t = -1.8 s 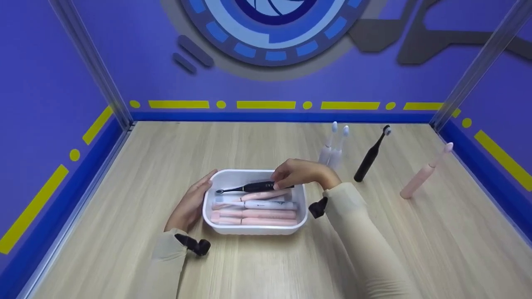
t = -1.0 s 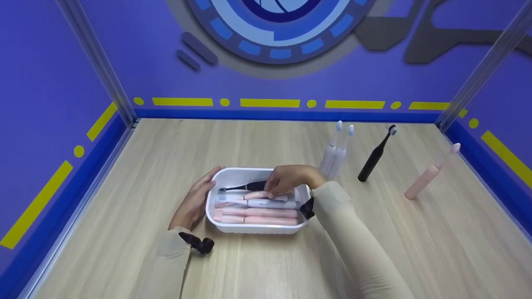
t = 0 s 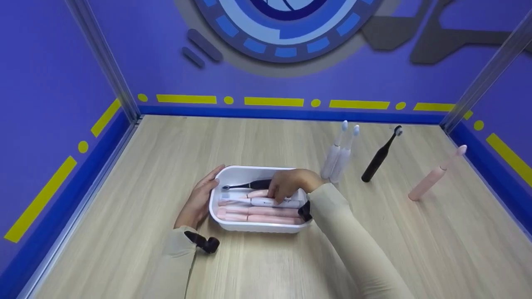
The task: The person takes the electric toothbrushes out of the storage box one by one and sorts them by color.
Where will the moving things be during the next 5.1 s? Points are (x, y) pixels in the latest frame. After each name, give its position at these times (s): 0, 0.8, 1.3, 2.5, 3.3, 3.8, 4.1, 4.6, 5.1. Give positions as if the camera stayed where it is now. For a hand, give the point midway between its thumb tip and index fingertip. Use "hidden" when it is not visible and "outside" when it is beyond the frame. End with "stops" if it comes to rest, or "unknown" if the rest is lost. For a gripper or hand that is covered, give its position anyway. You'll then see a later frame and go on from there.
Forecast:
white electric toothbrush: (264, 202) (264, 202) (265, 202) (265, 202) (267, 196) (266, 186) (266, 182) (267, 174) (274, 164)
right hand: (276, 205) (278, 205) (277, 206) (276, 208) (280, 204) (278, 195) (276, 190) (278, 183) (284, 175)

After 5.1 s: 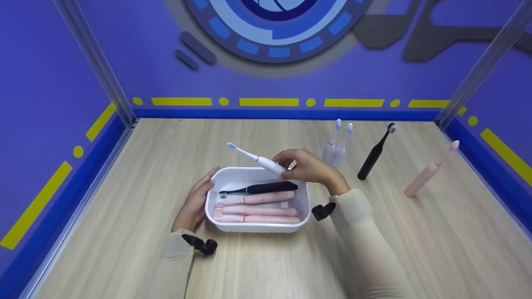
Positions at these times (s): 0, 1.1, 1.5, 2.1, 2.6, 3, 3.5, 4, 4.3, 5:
white electric toothbrush: (269, 164) (291, 155) (299, 154) (309, 157) (315, 159) (319, 160) (321, 163) (317, 164) stops
right hand: (279, 175) (297, 167) (304, 165) (313, 167) (318, 170) (323, 171) (324, 172) (321, 173) stops

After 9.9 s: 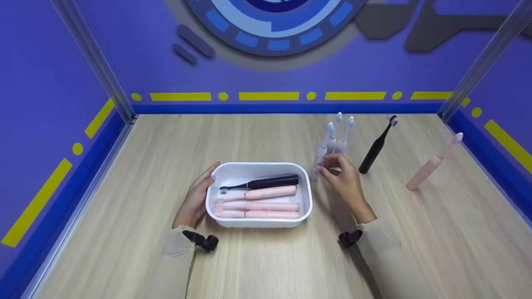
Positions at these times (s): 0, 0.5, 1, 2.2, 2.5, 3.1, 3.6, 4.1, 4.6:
right hand: (324, 167) (312, 171) (301, 179) (277, 190) (272, 192) (268, 201) (265, 205) stops

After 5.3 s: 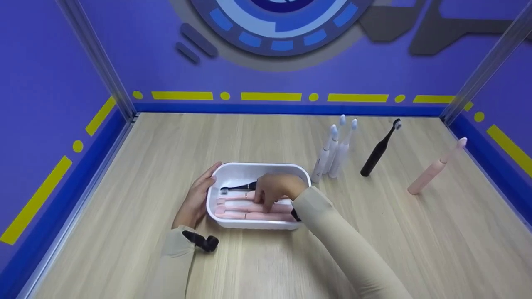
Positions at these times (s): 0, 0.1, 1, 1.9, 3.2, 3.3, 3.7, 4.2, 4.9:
pink electric toothbrush: (260, 208) (260, 208) (259, 210) (259, 205) (259, 198) (259, 197) (262, 194) (265, 190) (279, 182)
right hand: (263, 210) (263, 210) (265, 211) (265, 208) (265, 201) (266, 200) (268, 198) (271, 194) (281, 185)

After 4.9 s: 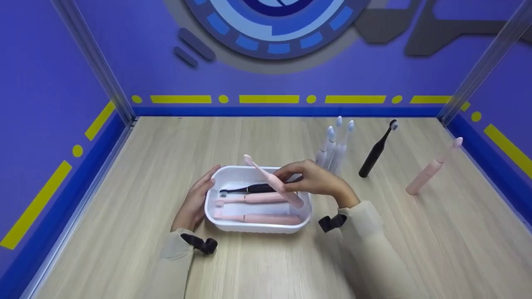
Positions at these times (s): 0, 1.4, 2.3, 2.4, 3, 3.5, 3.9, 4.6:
pink electric toothbrush: (277, 184) (323, 167) (371, 170) (373, 170) (401, 172) (411, 176) (422, 177) (438, 179)
right hand: (279, 187) (327, 175) (375, 176) (377, 176) (403, 178) (414, 183) (425, 182) (440, 182)

